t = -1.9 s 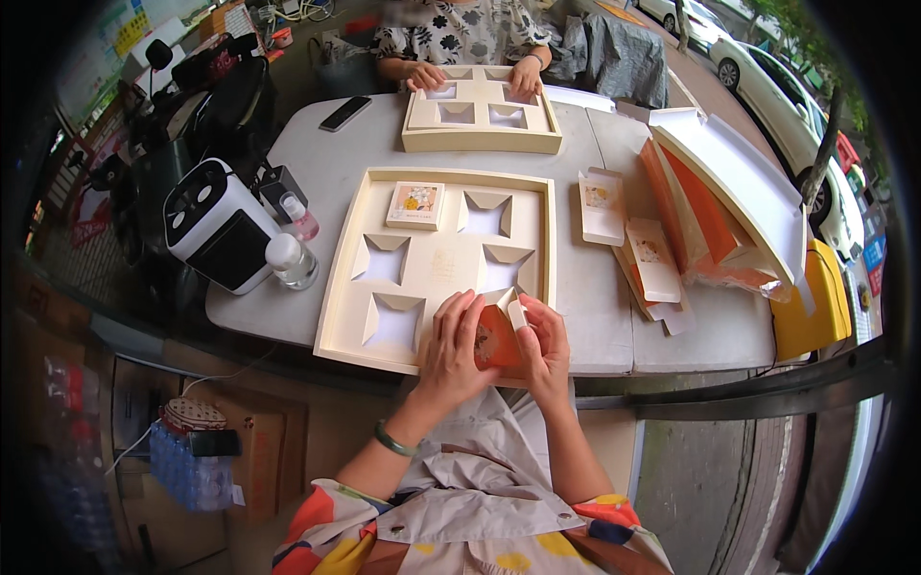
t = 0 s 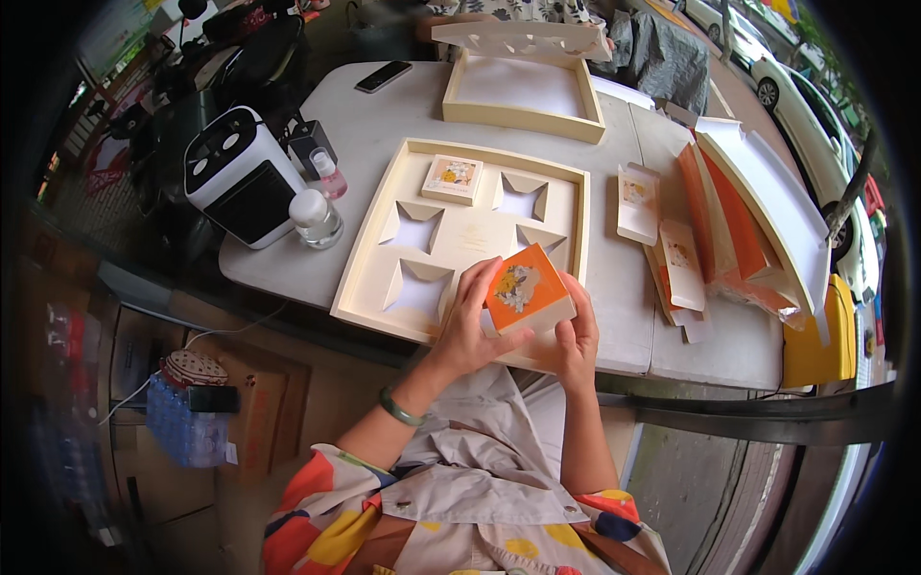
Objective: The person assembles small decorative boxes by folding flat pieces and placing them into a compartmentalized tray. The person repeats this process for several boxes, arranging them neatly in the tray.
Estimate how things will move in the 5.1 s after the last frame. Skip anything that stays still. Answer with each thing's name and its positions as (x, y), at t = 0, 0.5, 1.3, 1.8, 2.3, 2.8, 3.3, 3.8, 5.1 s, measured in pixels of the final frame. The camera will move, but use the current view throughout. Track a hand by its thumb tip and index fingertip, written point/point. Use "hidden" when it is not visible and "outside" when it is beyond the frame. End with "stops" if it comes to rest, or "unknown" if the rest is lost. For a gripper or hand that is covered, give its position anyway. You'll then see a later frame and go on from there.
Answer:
small orange and cream floral box: (527, 292) (519, 299) (532, 314) (502, 272) (539, 193) (532, 199) (531, 198) (526, 204) (525, 204)
cream six-compartment tray: (469, 246) (469, 246) (469, 246) (471, 248) (452, 260) stops
left hand: (528, 331)/(499, 260) (466, 259)/(510, 273) (520, 354)/(507, 275) (482, 293)/(442, 233) (524, 212)/(496, 167) (520, 227)/(499, 179) (519, 229)/(512, 180) (526, 236)/(511, 189) (529, 240)/(510, 191)
right hand: (550, 322)/(566, 275) (531, 319)/(547, 273) (539, 302)/(548, 281) (557, 309)/(564, 283) (536, 315)/(540, 295) (537, 315)/(533, 304) stops

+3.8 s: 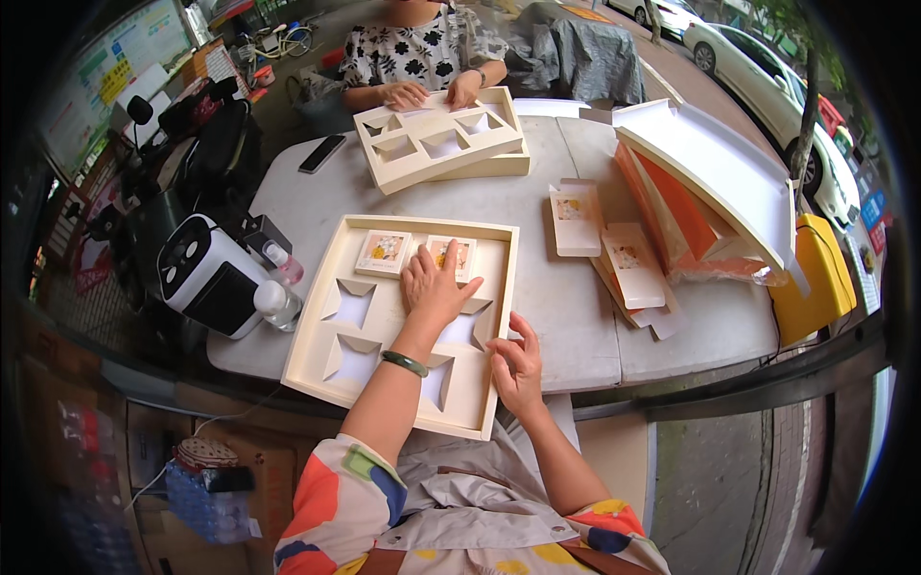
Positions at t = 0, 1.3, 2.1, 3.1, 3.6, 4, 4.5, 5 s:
small orange and cream floral box: (450, 257) (451, 257) (449, 258) (449, 257) (450, 256) (450, 256) (468, 239) (468, 239)
left hand: (476, 280)/(452, 240) (479, 283)/(452, 241) (477, 284)/(451, 241) (479, 283)/(453, 241) (479, 283)/(452, 241) (478, 282)/(452, 241) (471, 298)/(444, 246) (410, 402)/(394, 397)
right hand: (498, 354)/(490, 346) (499, 356)/(490, 343) (498, 356)/(488, 343) (497, 355)/(490, 343) (497, 355)/(491, 343) (497, 355)/(490, 343) (497, 351)/(490, 339) (733, 499)/(742, 493)

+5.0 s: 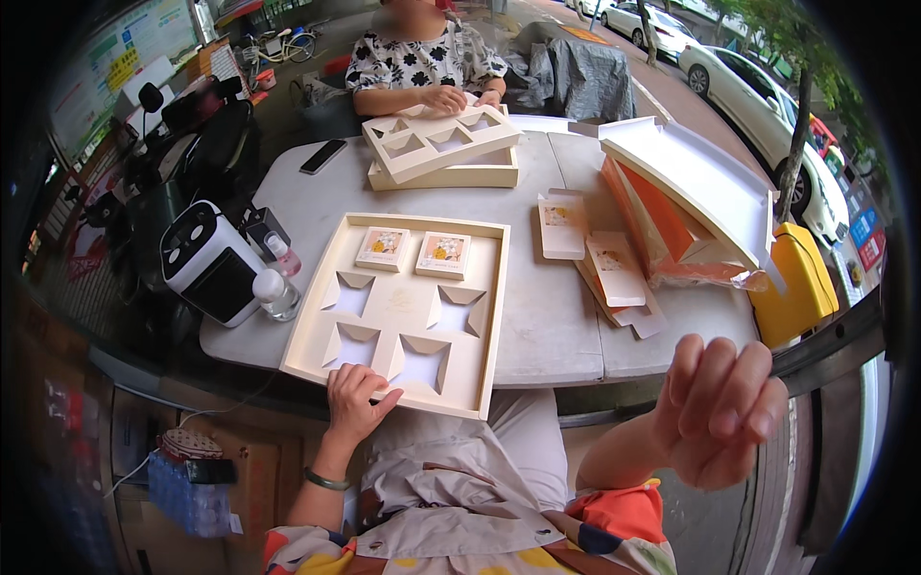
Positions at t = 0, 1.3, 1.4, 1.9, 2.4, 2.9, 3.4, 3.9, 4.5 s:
small orange and cream floral box: (616, 269) (616, 269) (616, 269) (616, 269) (616, 269) (613, 260) (631, 266) (512, 303) (449, 347)
cream six-compartment tray: (404, 306) (425, 292) (426, 292) (424, 292) (426, 290) (427, 289) (426, 290) (418, 291) (418, 291)
left hand: (399, 392)/(383, 386) (442, 379)/(426, 379) (443, 378)/(427, 379) (441, 380)/(425, 380) (442, 379)/(428, 378) (441, 381)/(426, 379) (443, 380)/(427, 379) (448, 382)/(436, 360) (421, 351)/(431, 339)

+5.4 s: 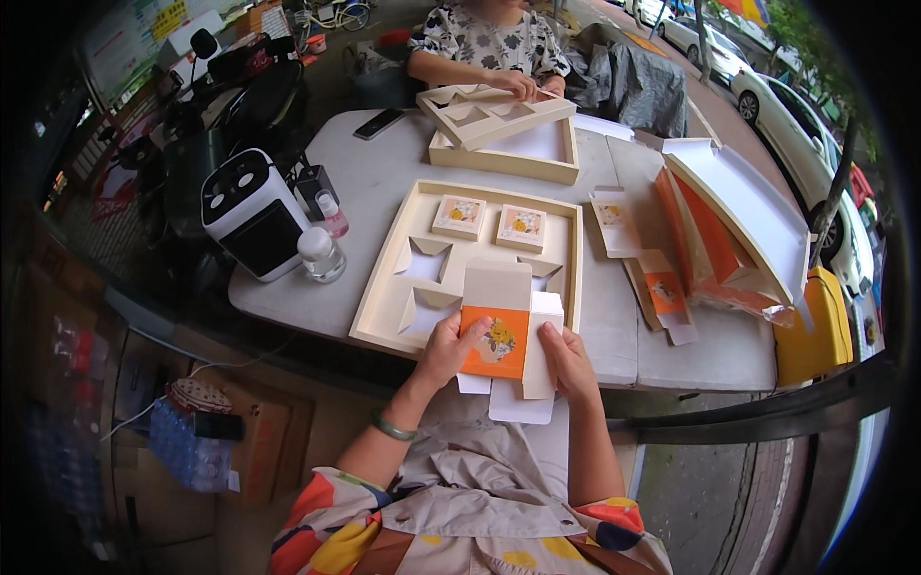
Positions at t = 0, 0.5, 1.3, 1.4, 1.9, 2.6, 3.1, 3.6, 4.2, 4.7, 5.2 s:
small orange and cream floral box: (508, 341) (515, 327) (512, 305) (516, 308) (522, 322) (506, 331) (509, 335) (518, 307) (515, 316) (521, 310) (506, 328)
left hand: (484, 317)/(492, 314) (485, 316)/(492, 316) (477, 295)/(479, 285) (482, 297)/(484, 286) (496, 316)/(499, 290) (491, 311)/(498, 303) (499, 329)/(500, 314) (490, 312)/(492, 309) (478, 297)/(478, 282) (509, 317)/(479, 275) (488, 308)/(496, 304)
right hand: (544, 325)/(528, 334) (545, 319)/(528, 322) (557, 312)/(530, 290) (553, 318)/(535, 285) (530, 346)/(538, 291) (535, 324)/(524, 321) (554, 312)/(528, 315) (547, 318)/(528, 319) (557, 310)/(536, 294) (554, 307)/(546, 281) (539, 312)/(531, 309)

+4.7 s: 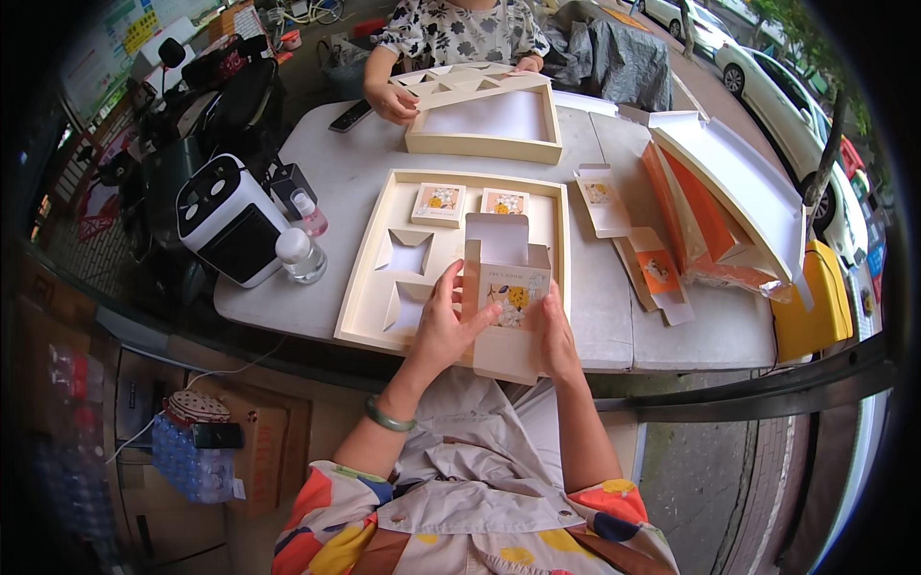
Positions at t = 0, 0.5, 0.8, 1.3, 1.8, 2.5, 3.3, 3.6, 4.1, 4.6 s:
small orange and cream floral box: (507, 299) (492, 319) (500, 307) (501, 315) (502, 325) (498, 334) (496, 338) (495, 339) (488, 344) (487, 341)
left hand: (495, 308)/(461, 265) (472, 300)/(481, 295) (476, 302)/(488, 292) (475, 306)/(469, 263) (478, 328)/(478, 274) (475, 334)/(484, 301) (467, 318)/(477, 286) (466, 314)/(478, 296) (463, 300)/(485, 299) (466, 299)/(480, 305)
right hand: (541, 294)/(532, 267) (525, 300)/(518, 297) (536, 295)/(532, 284) (526, 311)/(547, 266) (523, 319)/(532, 277) (520, 324)/(521, 306) (524, 322)/(527, 284) (526, 320)/(521, 297) (517, 326)/(513, 304) (515, 317)/(507, 297)

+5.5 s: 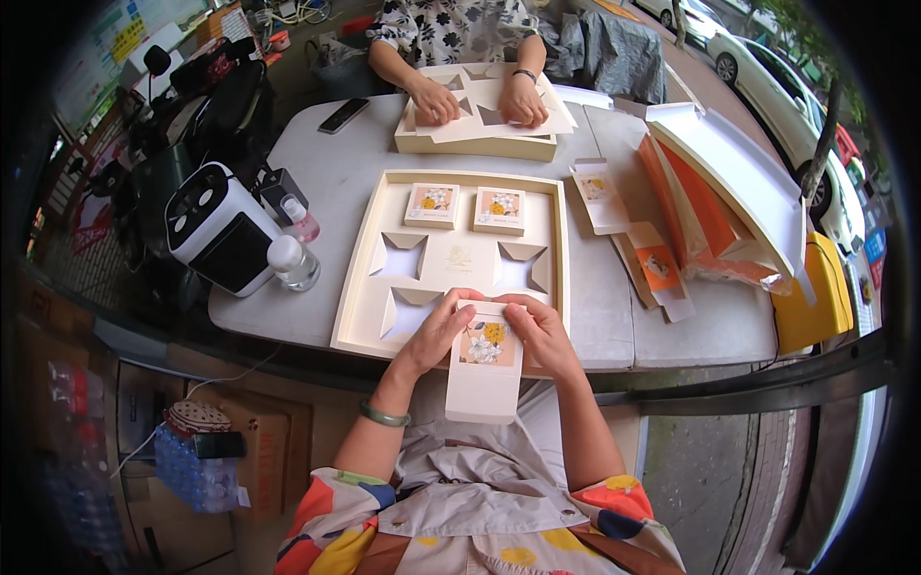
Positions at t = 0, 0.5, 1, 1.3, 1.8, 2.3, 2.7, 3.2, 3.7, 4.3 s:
small orange and cream floral box: (486, 344) (495, 340) (495, 339) (495, 339) (494, 340) (494, 339) (490, 333) (478, 316) (491, 300) (498, 312)
left hand: (470, 306)/(480, 299) (486, 328)/(483, 285) unknown
right hand: (509, 305)/(495, 303) (517, 297)/(504, 292) (515, 296)/(499, 287) (514, 297)/(497, 289) (511, 299)/(495, 292) (513, 303)/(503, 281) (517, 307)/(509, 281) (502, 327)/(512, 282) (509, 317)/(523, 275) (509, 329)/(524, 274)

